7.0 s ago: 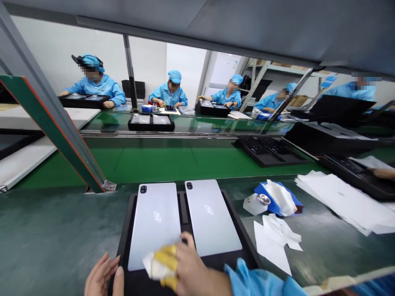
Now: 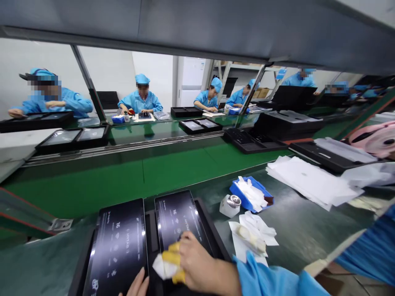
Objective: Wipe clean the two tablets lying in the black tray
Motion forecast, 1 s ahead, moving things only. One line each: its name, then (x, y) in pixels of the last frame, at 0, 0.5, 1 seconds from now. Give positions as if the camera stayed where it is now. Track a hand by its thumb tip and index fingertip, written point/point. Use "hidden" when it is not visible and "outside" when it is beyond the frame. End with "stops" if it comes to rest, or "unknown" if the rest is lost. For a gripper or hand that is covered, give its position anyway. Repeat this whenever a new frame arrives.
white wiping cloth: (164, 266) (158, 256) (167, 230)
right hand: (170, 278)/(161, 259) (165, 263)/(157, 248) (173, 242)/(168, 225)

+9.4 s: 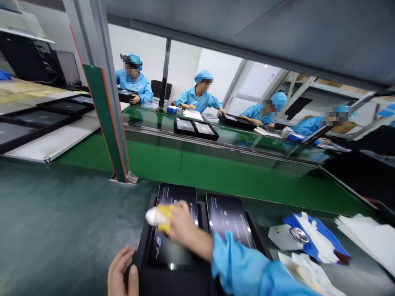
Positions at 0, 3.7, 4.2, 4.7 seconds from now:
white wiping cloth: (154, 216) (198, 184) (164, 180) (162, 235)
right hand: (158, 227)/(158, 214) (200, 190)/(199, 184) (164, 184)/(168, 180) (168, 242)/(163, 227)

